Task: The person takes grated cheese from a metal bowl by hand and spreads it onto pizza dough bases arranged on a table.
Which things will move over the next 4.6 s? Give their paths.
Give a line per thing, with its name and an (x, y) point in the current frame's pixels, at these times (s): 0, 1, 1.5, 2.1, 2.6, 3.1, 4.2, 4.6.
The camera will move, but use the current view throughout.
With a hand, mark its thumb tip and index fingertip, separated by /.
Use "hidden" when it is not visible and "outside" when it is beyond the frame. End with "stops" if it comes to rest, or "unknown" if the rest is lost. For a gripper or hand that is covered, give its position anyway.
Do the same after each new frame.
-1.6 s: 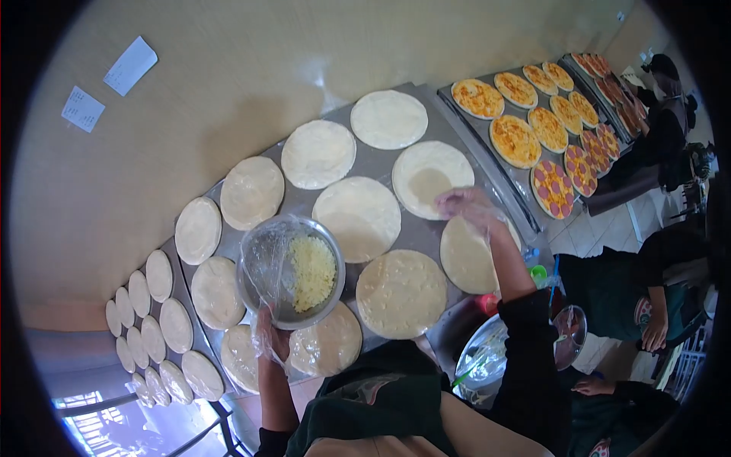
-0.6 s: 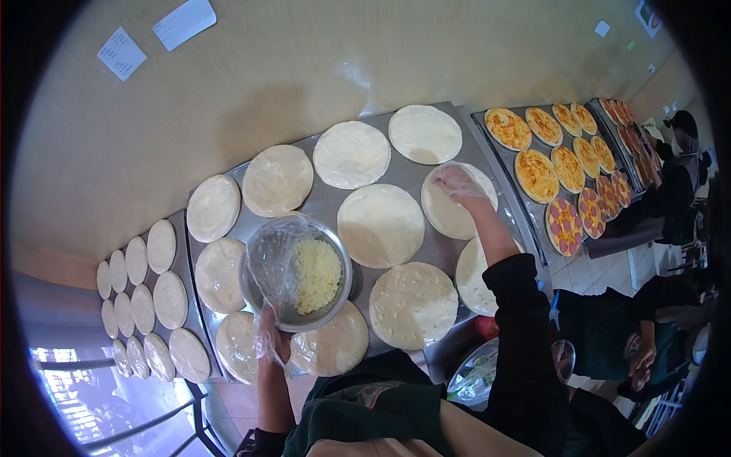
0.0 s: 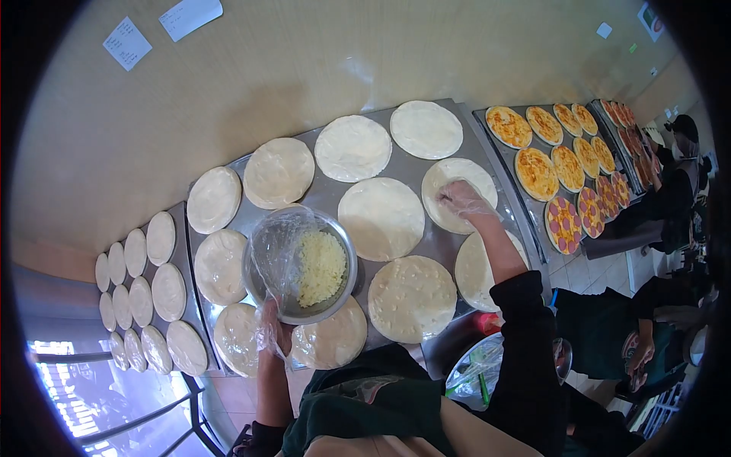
metal bowl of grated cheese with plastic wrap: (300, 265) (315, 267) (326, 271) (343, 276) (353, 270) (331, 269) (302, 274) (301, 271)
left hand: (272, 298)/(279, 291) (287, 297)/(295, 292) (298, 302)/(305, 298) (316, 303)/(322, 301) (331, 302)/(333, 297) (305, 297)/(314, 294) (276, 305)/(285, 300) (276, 303)/(284, 296)
right hand: (443, 201)/(441, 198) (488, 209)/(489, 208) (489, 202)/(490, 200) (361, 295)/(361, 291) (366, 292)/(358, 284) (475, 190)/(472, 185) (465, 170)/(463, 167) (489, 177)/(487, 175)

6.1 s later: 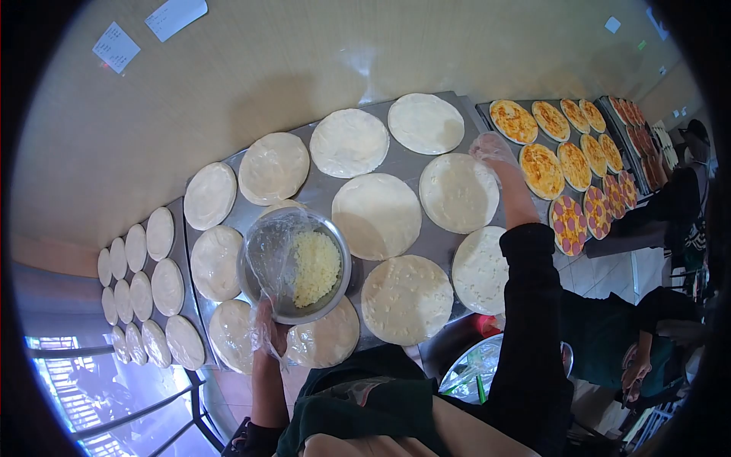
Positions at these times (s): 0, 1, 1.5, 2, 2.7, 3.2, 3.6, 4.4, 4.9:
metal bowl of grated cheese with plastic wrap: (294, 265) (292, 274) (287, 276) (285, 275) (250, 293) (232, 304) (231, 308) (240, 305) (249, 299)
left hand: (267, 297)/(276, 292) (264, 307)/(274, 299) (262, 310)/(271, 302) (261, 309)/(269, 302) (233, 325)/(242, 317) (217, 337)/(227, 329) (217, 340)/(228, 332) (224, 337)/(235, 328) (233, 329)/(242, 321)
right hand: (474, 153)/(473, 151) (491, 181)/(492, 180) (483, 175)/(481, 175) (468, 171)/(469, 168) (345, 187)/(348, 184) (335, 219)/(332, 218) (343, 232)/(341, 229) (381, 250)/(379, 244) (404, 225)/(398, 224)

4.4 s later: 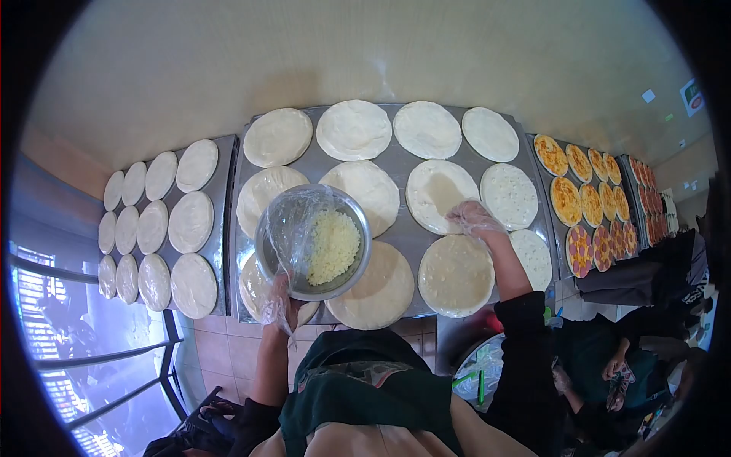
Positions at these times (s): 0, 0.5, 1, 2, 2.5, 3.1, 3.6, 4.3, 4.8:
metal bowl of grated cheese with plastic wrap: (313, 242) (327, 237) (327, 233) (326, 231) (342, 230) (349, 236) (335, 235) (318, 240) (314, 242)
left hand: (286, 272)/(294, 267) (302, 264)/(306, 260) (302, 262)/(307, 259) (304, 261)/(308, 259) (320, 265)/(321, 262) (325, 263)/(331, 263) (308, 264)/(317, 262) (295, 273)/(301, 269) (292, 276)/(297, 271)
right hand: (456, 221)/(454, 216) (477, 206)/(471, 204) (483, 197)/(480, 196) (471, 175)/(468, 172) (375, 239)/(368, 232) (383, 237)/(375, 231) (461, 185)/(457, 183) (442, 184)/(438, 181) (444, 169)/(441, 169)

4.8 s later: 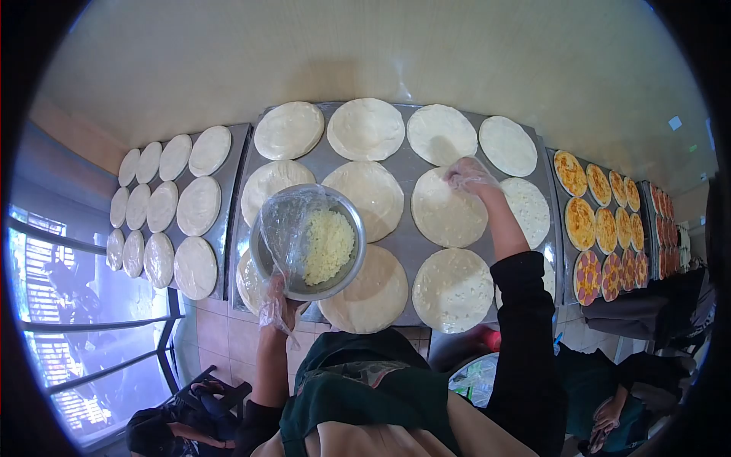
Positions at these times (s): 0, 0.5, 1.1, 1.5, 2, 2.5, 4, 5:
metal bowl of grated cheese with plastic wrap: (307, 242) (310, 241) (310, 238) (312, 238) (304, 237) (301, 238) (310, 239) (330, 255)
left hand: (280, 274)/(288, 268) (284, 272)/(291, 268) (281, 267)/(289, 265) (283, 266)/(292, 264) (275, 266)/(286, 263) (270, 265)/(283, 263) (281, 270)/(289, 265) (294, 286)/(300, 280)
right hand: (452, 179)/(449, 178) (458, 170)/(458, 167) (480, 179)/(478, 176) (470, 193)/(465, 190) (441, 222)/(437, 218) (441, 227)/(437, 223) (471, 226)/(468, 225) (323, 281)/(324, 278)

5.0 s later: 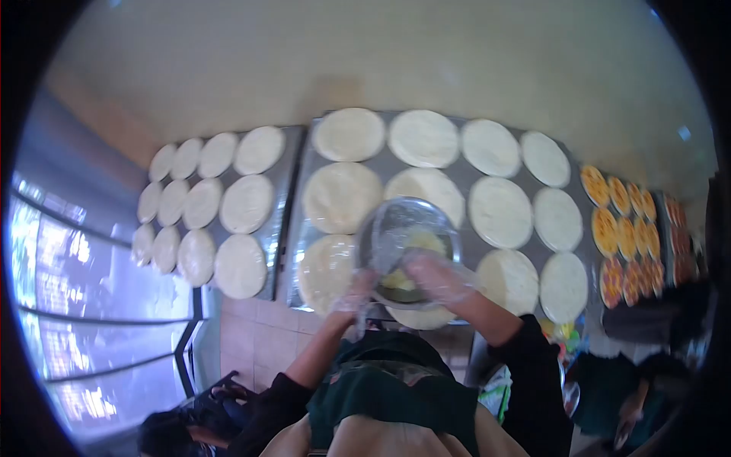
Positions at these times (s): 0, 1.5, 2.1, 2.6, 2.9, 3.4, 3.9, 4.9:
metal bowl of grated cheese with plastic wrap: (408, 250) (401, 175) (392, 177) (394, 180) (399, 178) (406, 180) (407, 180) (398, 180)
left hand: (372, 280)/(374, 275) (381, 196)/(386, 197) (380, 200)/(378, 199) (381, 204)/(380, 205) (386, 202)/(385, 203) (391, 203)/(387, 203) (392, 204)/(390, 203) (383, 201)/(383, 203)
right hand: (408, 272)/(407, 270) (557, 137)/(554, 135) (536, 134)/(536, 135) (538, 147)/(536, 147) (543, 157)/(540, 156) (552, 166)/(550, 166) (567, 169)/(565, 168) (565, 146)/(564, 147)

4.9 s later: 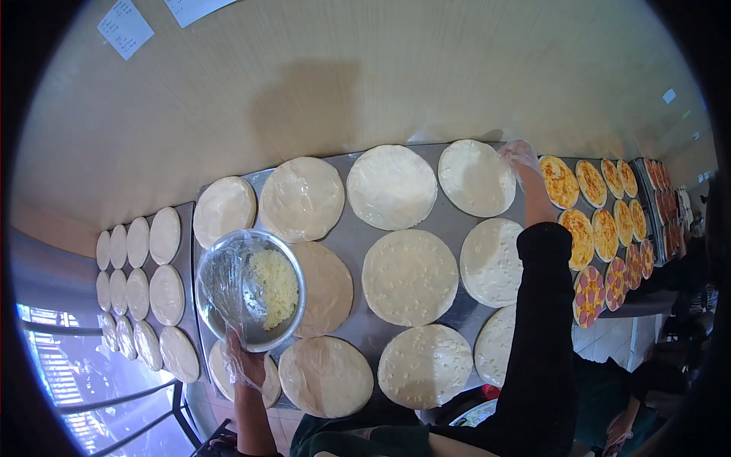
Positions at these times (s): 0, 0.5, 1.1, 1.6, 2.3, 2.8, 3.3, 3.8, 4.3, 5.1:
metal bowl of grated cheese with plastic wrap: (250, 290) (250, 287) (247, 296) (242, 304) (237, 304) (240, 298) (247, 294) (292, 295) (300, 303) (280, 301)
left hand: (230, 331)/(240, 321) (229, 327)/(239, 317) (229, 338)/(236, 328) (226, 344)/(234, 333) (219, 346)/(229, 334) (223, 339)/(230, 329) (230, 335)/(237, 326) (271, 338)/(272, 330) (271, 338)/(278, 331) (252, 337)/(258, 327)
right hand: (505, 153)/(504, 153) (504, 158)/(501, 157) (489, 176)/(489, 176) (467, 185)/(461, 184) (475, 160)/(475, 161) (461, 154)/(458, 152) (479, 148)/(483, 149) (330, 305)/(326, 299) (316, 317)/(311, 312) (484, 185)/(481, 179)

